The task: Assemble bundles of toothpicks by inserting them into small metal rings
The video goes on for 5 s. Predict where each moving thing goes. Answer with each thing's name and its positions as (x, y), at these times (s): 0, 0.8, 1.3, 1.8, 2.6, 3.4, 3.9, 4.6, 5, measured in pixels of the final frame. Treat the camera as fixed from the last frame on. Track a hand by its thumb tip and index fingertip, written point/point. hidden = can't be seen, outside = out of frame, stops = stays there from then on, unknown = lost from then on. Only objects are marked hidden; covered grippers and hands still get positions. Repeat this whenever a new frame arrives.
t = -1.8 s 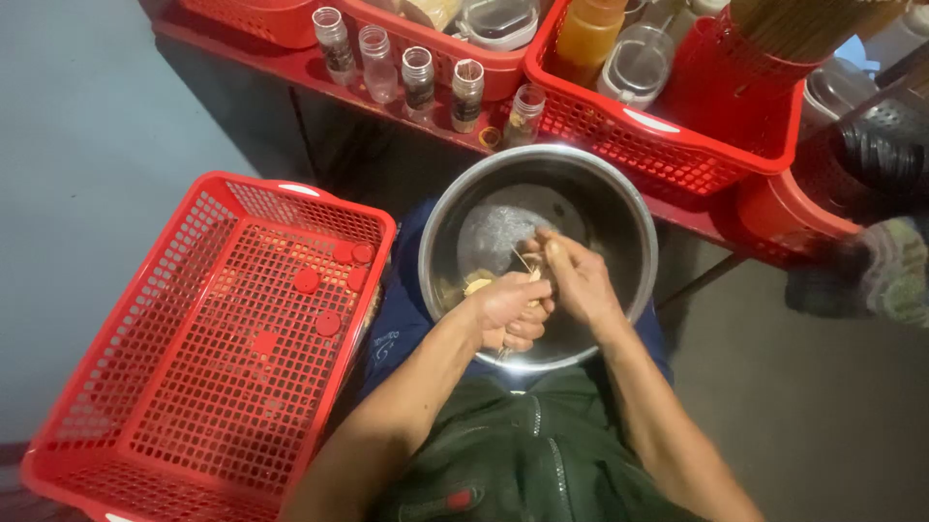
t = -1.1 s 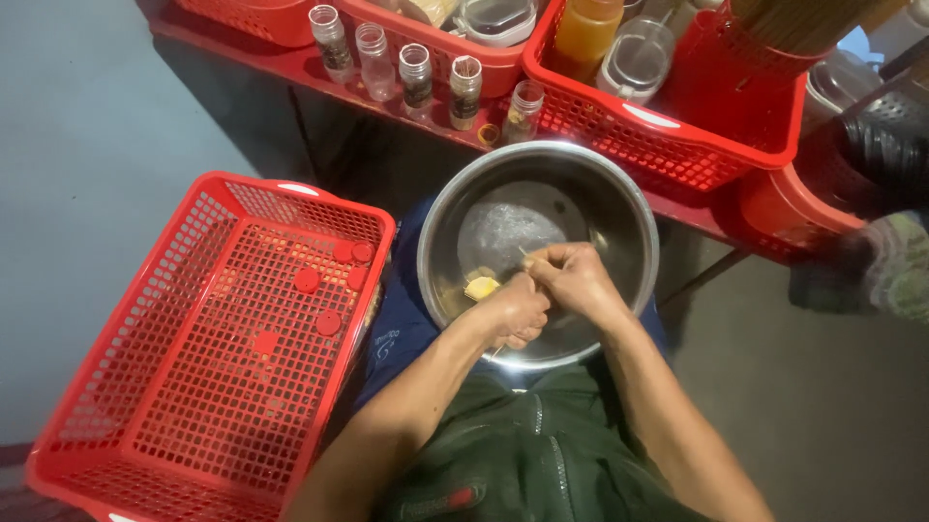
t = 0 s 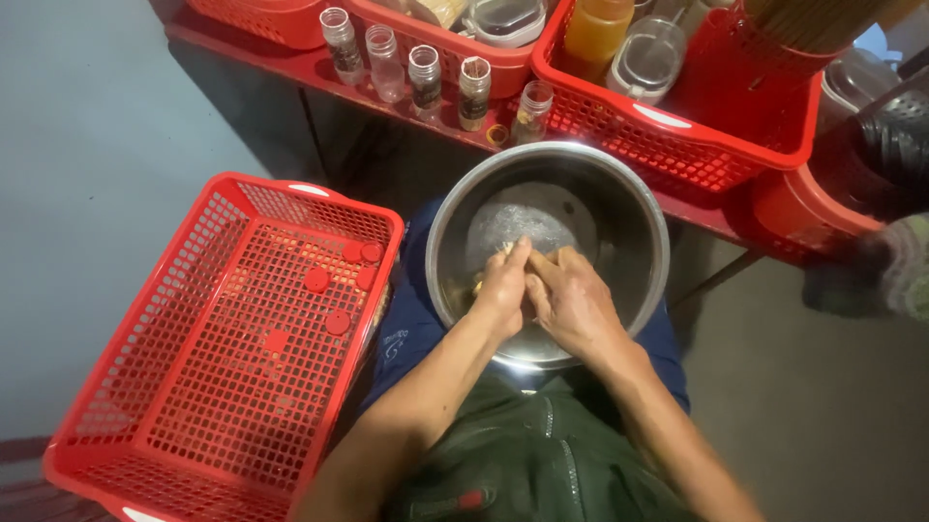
handful of toothpicks: (509, 254) (530, 259) (517, 299) (518, 303) (523, 296) (523, 298) (520, 289) (534, 282) (535, 287)
left hand: (521, 241)/(535, 255) (548, 254)/(561, 258) (544, 262)/(538, 270) (534, 260)/(536, 269) (539, 267)/(548, 274) (538, 260)/(543, 275) (548, 258)/(549, 270) (531, 302)/(532, 296) (537, 310)/(514, 256)
right hand: (532, 284)/(529, 262) (556, 261)/(549, 232) (524, 340)/(537, 236) (519, 353)/(530, 245) (518, 339)/(531, 246) (518, 333)/(533, 242) (525, 324)/(536, 245) (535, 280)/(529, 263) (535, 278)/(523, 275)

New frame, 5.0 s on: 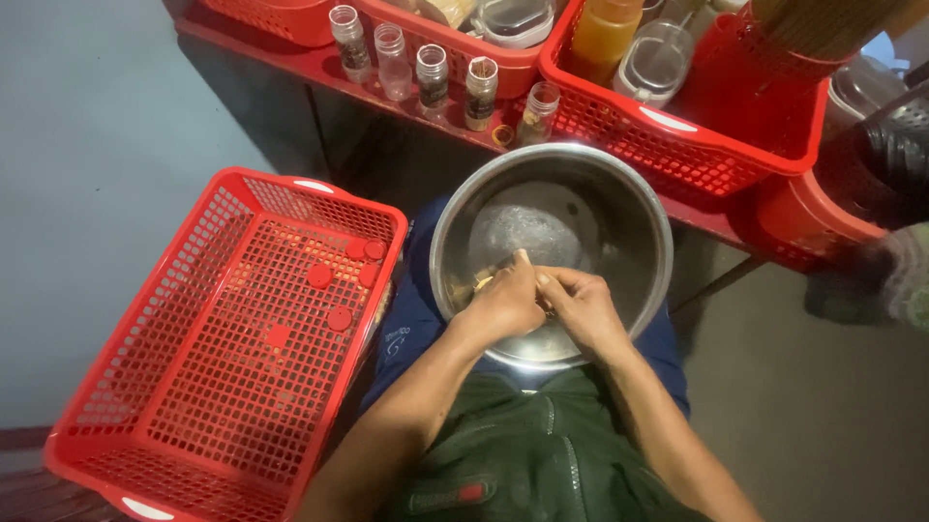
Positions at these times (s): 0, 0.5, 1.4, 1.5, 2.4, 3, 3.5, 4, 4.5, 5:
small glass jar with black label: (433, 81) (433, 81) (433, 81) (433, 81) (433, 81) (433, 81) (433, 76) (506, 254) (517, 281) (519, 291)
left hand: (539, 309)/(517, 255) (529, 318)/(521, 255) (531, 285)/(535, 278) (532, 283)/(536, 281) (533, 258)/(520, 232) (446, 95)/(410, 41) (457, 84)/(423, 61) (494, 274)/(514, 232) (509, 299)/(525, 263) (517, 312)/(531, 271)
right hand: (537, 277)/(526, 273) (539, 284)/(527, 280) (549, 277)/(542, 273) (550, 273)/(540, 273) (562, 277)/(558, 272) (564, 278)/(559, 274) (569, 277)/(562, 273) (582, 276)/(572, 271) (576, 278)/(567, 274) (573, 277)/(565, 273)

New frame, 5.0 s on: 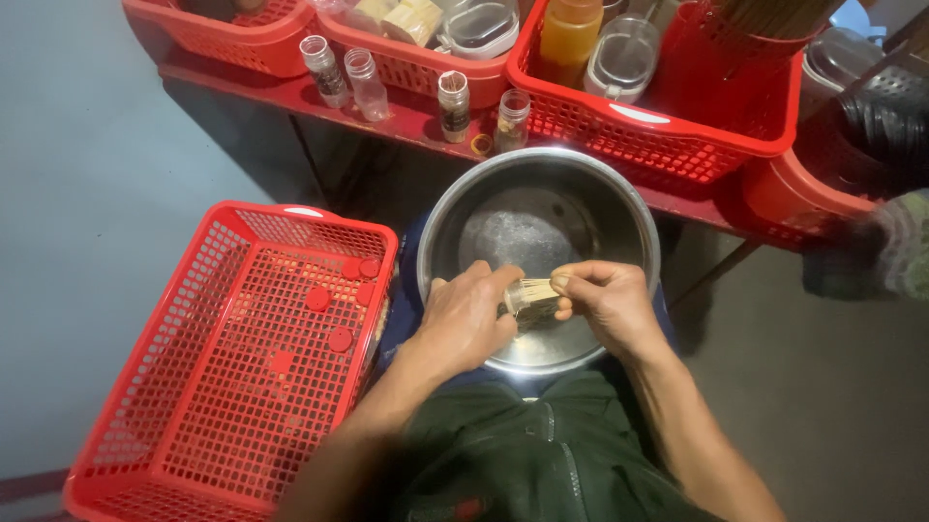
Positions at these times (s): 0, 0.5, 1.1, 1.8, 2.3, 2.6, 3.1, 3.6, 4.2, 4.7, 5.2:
small glass jar with black label: (507, 299) (508, 301) (511, 308) (509, 296) (483, 264) (480, 270) (499, 246) (502, 261) (496, 256) (498, 256) (516, 280)
small bunch of loose toothpicks: hidden hidden hidden hidden hidden hidden hidden hidden hidden (540, 307) (556, 275)
left hand: (505, 320)/(516, 278) (510, 322)/(523, 278) (509, 330)/(528, 292) (515, 314)/(525, 280) (499, 283)/(492, 243) (494, 287)/(486, 244) (510, 262)/(502, 221) (515, 277)/(505, 238) (511, 271)/(499, 232) (507, 275)/(497, 232) (507, 296)/(521, 258)
right hand: (559, 279)/(551, 276) (549, 290)/(542, 287) (545, 291)/(539, 285) (530, 295)/(522, 271) (511, 323)/(509, 290) (501, 309)/(505, 284) (512, 336)/(527, 323) (524, 335)/(532, 338) (534, 341)/(532, 329) (559, 315)/(553, 305) (569, 284)/(567, 284)

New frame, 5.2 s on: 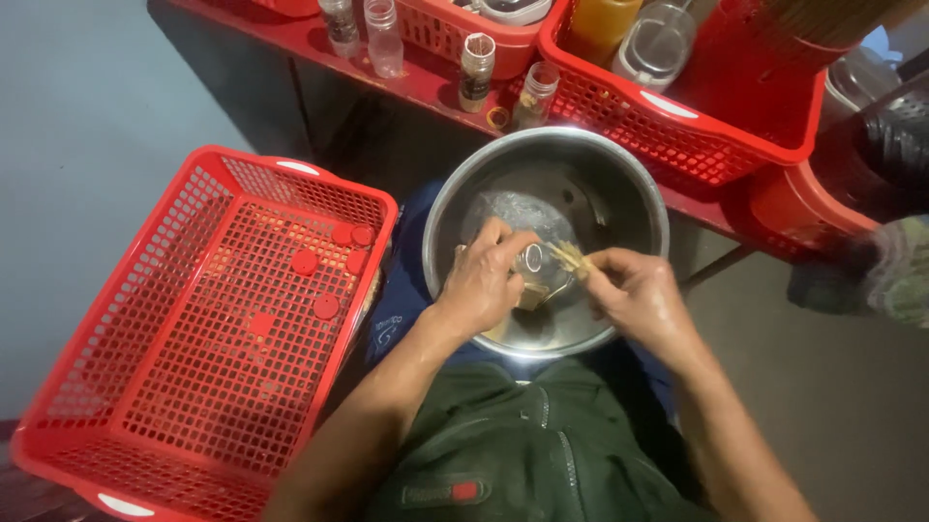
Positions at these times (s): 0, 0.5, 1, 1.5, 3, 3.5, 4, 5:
small glass jar with black label: (525, 261) (526, 264) (531, 275) (535, 272) (531, 258) (529, 262) (529, 260) (469, 156)
small bunch of loose toothpicks: (568, 260) (549, 270) (549, 283) (551, 273) hidden hidden hidden hidden
left hand: (514, 277)/(534, 239) (506, 277)/(533, 236) (519, 282)/(553, 263) (526, 290)/(549, 255) (522, 274)/(542, 233) (525, 280)/(539, 223) (530, 271)/(534, 220) (494, 171)/(466, 119)
right hand: (581, 270)/(577, 270) (561, 285)/(558, 296) (556, 287)/(553, 300) (550, 267)/(551, 263) (564, 267)/(562, 245) (545, 264)/(545, 245) (557, 269)/(560, 253) (532, 314)/(543, 257)

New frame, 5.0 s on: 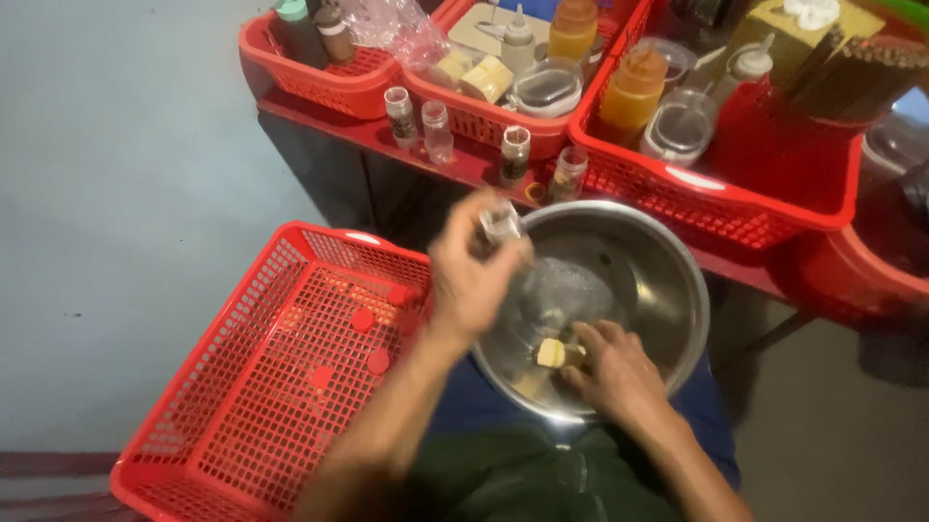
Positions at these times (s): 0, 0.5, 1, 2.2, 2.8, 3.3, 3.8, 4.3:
small glass jar with black label: (501, 232) (475, 172) (473, 175) (480, 149) stops
thick round bundle of toothpicks: (552, 352) (552, 352) (552, 352) (553, 344) (565, 331) (536, 357) stops
left hand: (522, 244)/(498, 201) (492, 165)/(465, 129) (498, 189)/(471, 150) (491, 170)/(464, 132) (560, 328)/(522, 297) (561, 351)/(547, 322) (560, 353)/(556, 334) (565, 358)/(560, 348)
right hand: (568, 376)/(577, 320) (562, 380)/(563, 348) (563, 377)/(569, 367) (546, 370)/(562, 367) (575, 354)/(573, 333) (554, 376)/(556, 346) (559, 371)/(564, 350) (568, 367)/(564, 360)

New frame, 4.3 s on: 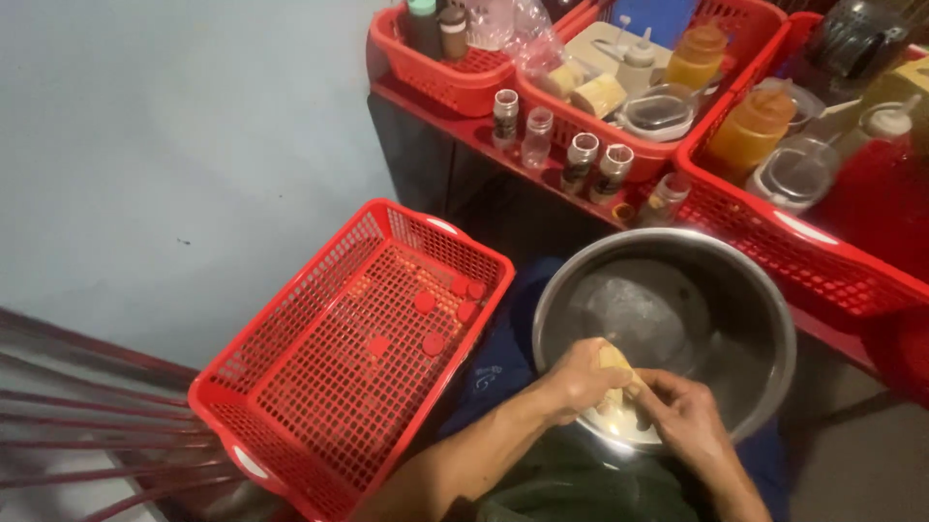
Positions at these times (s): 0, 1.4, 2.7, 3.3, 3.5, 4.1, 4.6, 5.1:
small clear unlabeled jar: (537, 138) (537, 138) (537, 138) (537, 138) (537, 138) (541, 124) (561, 240) (637, 372)
left hand: (628, 378)/(624, 367) (627, 360)/(634, 349) (616, 342)/(614, 344) (630, 375)/(613, 327) (624, 342)/(620, 316) (553, 139)/(551, 114) (581, 222)/(569, 217) (650, 398)/(661, 355)
right hand: (629, 388)/(623, 380) (638, 362)/(630, 365) (679, 366)/(666, 375) (685, 364)/(669, 380) (683, 363)/(668, 376) (676, 361)/(661, 373) (686, 362)/(671, 384) (681, 373)/(665, 387)

